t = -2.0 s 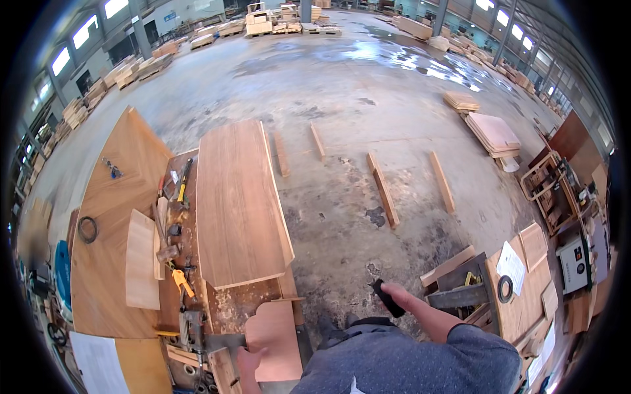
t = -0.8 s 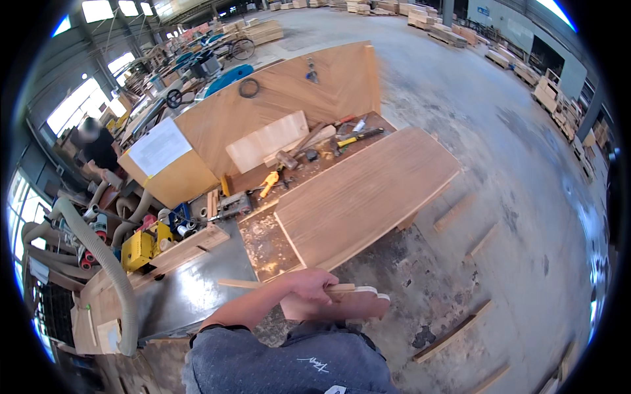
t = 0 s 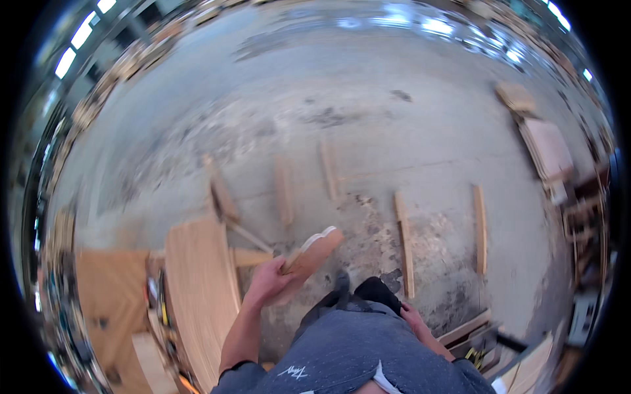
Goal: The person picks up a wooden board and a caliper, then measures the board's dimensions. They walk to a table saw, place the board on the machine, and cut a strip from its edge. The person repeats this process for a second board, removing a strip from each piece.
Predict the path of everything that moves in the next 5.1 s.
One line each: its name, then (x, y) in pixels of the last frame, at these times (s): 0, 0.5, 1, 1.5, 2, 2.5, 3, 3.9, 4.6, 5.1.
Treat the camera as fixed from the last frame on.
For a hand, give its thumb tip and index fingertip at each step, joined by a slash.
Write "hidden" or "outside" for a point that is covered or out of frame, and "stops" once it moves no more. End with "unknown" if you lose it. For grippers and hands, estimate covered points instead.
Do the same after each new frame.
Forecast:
scalloped wooden board with edge strips: (306, 262) (339, 165) (369, 87) (421, 41) (454, 27) (476, 22) (492, 19) (514, 31) (523, 42) (514, 39)
left hand: (295, 277)/(284, 272) (334, 169)/(322, 165) (363, 90)/(353, 87) (412, 40)/(405, 37) (444, 22)/(436, 18) (466, 15)/(464, 13) (485, 13)/(489, 17) (508, 25)/(510, 27) (523, 41)/(525, 44) (518, 42)/(519, 45)
right hand: (398, 307)/(396, 303) (415, 224)/(412, 227) (417, 165)/(415, 172) (441, 105)/(441, 112) (465, 31)/(464, 33) (481, 27)/(481, 29) (496, 22)/(497, 21) (513, 34)/(513, 36) (514, 33)/(516, 39) (506, 29)/(508, 36)

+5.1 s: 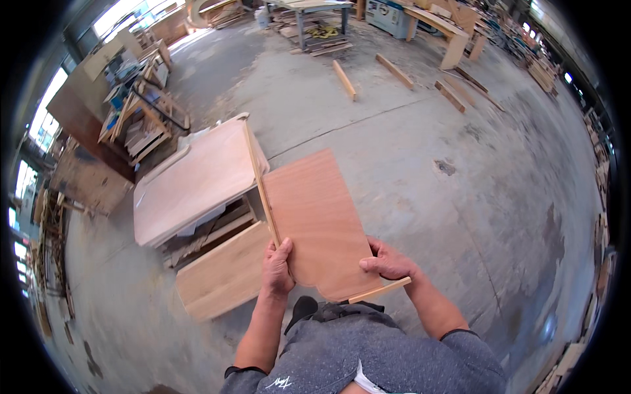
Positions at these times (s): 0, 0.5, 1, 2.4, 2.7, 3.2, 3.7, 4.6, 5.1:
scalloped wooden board with edge strips: (317, 227) (357, 121) (393, 68) (386, 7) (381, 2) outside outside outside (421, 0)
left hand: (287, 241)/(288, 230) (329, 129)/(332, 125) (381, 63)/(381, 64) outside/(385, 7) outside/(379, 2) outside outside outside outside/(423, 3)
right hand: (360, 266)/(345, 242) (382, 130)/(371, 130) (410, 83)/(406, 85) (395, 13)/(396, 17) (388, 6)/(388, 10) (387, 0)/(387, 5) outside/(396, 1) (437, 19)/(438, 20) (457, 31)/(457, 30)

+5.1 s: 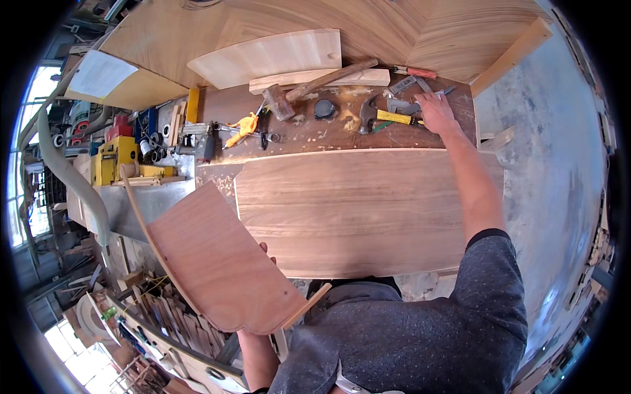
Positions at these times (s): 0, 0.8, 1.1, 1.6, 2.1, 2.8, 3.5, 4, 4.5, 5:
scalloped wooden board with edge strips: (221, 261) (238, 235) (250, 242) (247, 271) (239, 300) (250, 301) stops
metal caliper: (419, 86) (416, 93) (398, 81) (233, 199) (166, 228) (168, 234) (172, 239) (175, 242) stops
left hand: (209, 276)/(234, 242) (224, 239)/(258, 207) (232, 238)/(275, 212) (230, 256)/(273, 249) (207, 286)/(239, 263) (215, 292)/(239, 265) (223, 296)/(244, 268) (224, 298)/(243, 271) stops
right hand: (426, 107)/(418, 95) (425, 102)/(421, 96) (405, 93)/(401, 82) (239, 229)/(226, 200) (173, 259)/(156, 237) (175, 269)/(153, 241) unknown

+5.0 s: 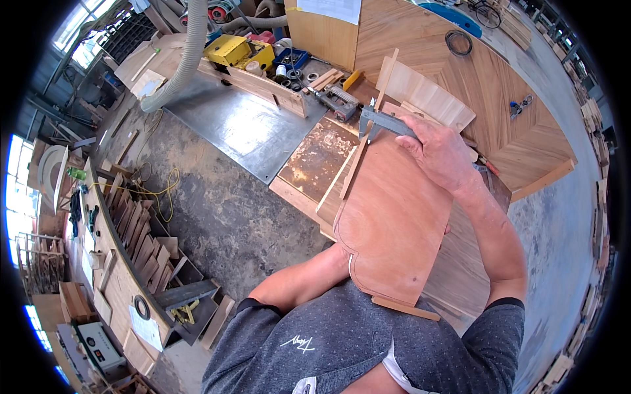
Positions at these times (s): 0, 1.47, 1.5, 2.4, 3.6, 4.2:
scalloped wooden board with edge strips: (396, 209) (249, 187) (247, 188) (241, 196) (254, 199) (261, 197)
metal caliper: (388, 122) (393, 177) (390, 180) (363, 182) (367, 183) (368, 183)
left hand: (384, 190)/(409, 179) (251, 152)/(262, 124) (250, 153)/(259, 125) (236, 152)/(238, 129) (250, 166)/(250, 143) (259, 164)/(263, 144)
right hand: (401, 141)/(404, 117) (399, 197)/(406, 175) (396, 199)/(403, 178) (378, 201)/(379, 176) (379, 203)/(383, 180) (380, 200)/(384, 179)

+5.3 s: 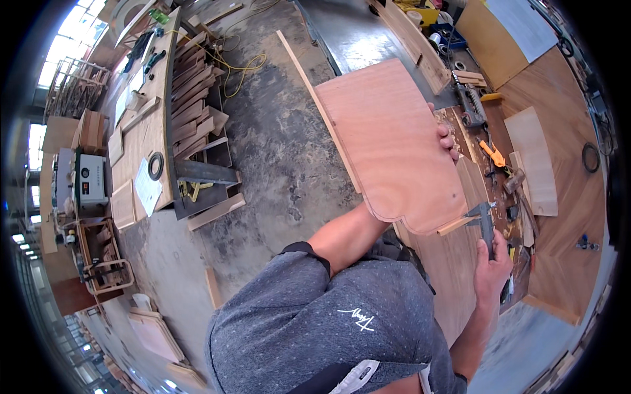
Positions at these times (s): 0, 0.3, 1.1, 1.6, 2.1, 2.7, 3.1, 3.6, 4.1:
scalloped wooden board with edge strips: (390, 148) (391, 147) (404, 152) (427, 175) (459, 235) (465, 244) stops
metal caliper: (485, 223) (483, 228) (479, 234) (503, 235) (493, 154) (497, 145) (498, 151) stops
left hand: (410, 119)/(430, 102) (411, 121)/(430, 103) (431, 130)/(449, 114) (451, 155)/(480, 153) (484, 216)/(507, 236) (489, 230)/(512, 255) (487, 238)/(510, 256) stops
right hand: (483, 243)/(492, 231) (480, 244)/(490, 232) (475, 252)/(484, 243) (496, 248)/(502, 243) (500, 178)/(508, 154) (504, 169)/(510, 145) (502, 172)/(510, 149) (499, 174)/(507, 152) (497, 172)/(505, 151)

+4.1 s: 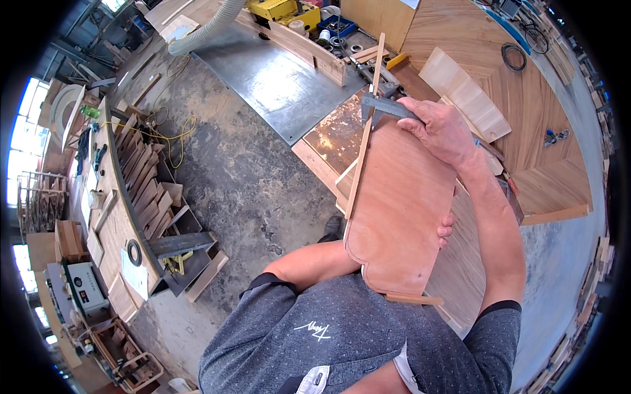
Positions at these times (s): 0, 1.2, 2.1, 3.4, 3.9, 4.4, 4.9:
scalloped wooden board with edge strips: (399, 205) (387, 205) (367, 211) (491, 319) outside outside outside
metal caliper: (389, 107) (379, 106) (377, 125) (383, 360) outside outside outside
left hand: (420, 186)/(457, 191) (408, 185)/(446, 191) (405, 205)/(433, 213) (496, 322)/(499, 330) outside outside outside
right hand: (402, 124)/(401, 102) (390, 123)/(390, 100) (381, 137)/(381, 120) (379, 361)/(375, 357) (297, 344)/(292, 337) outside outside

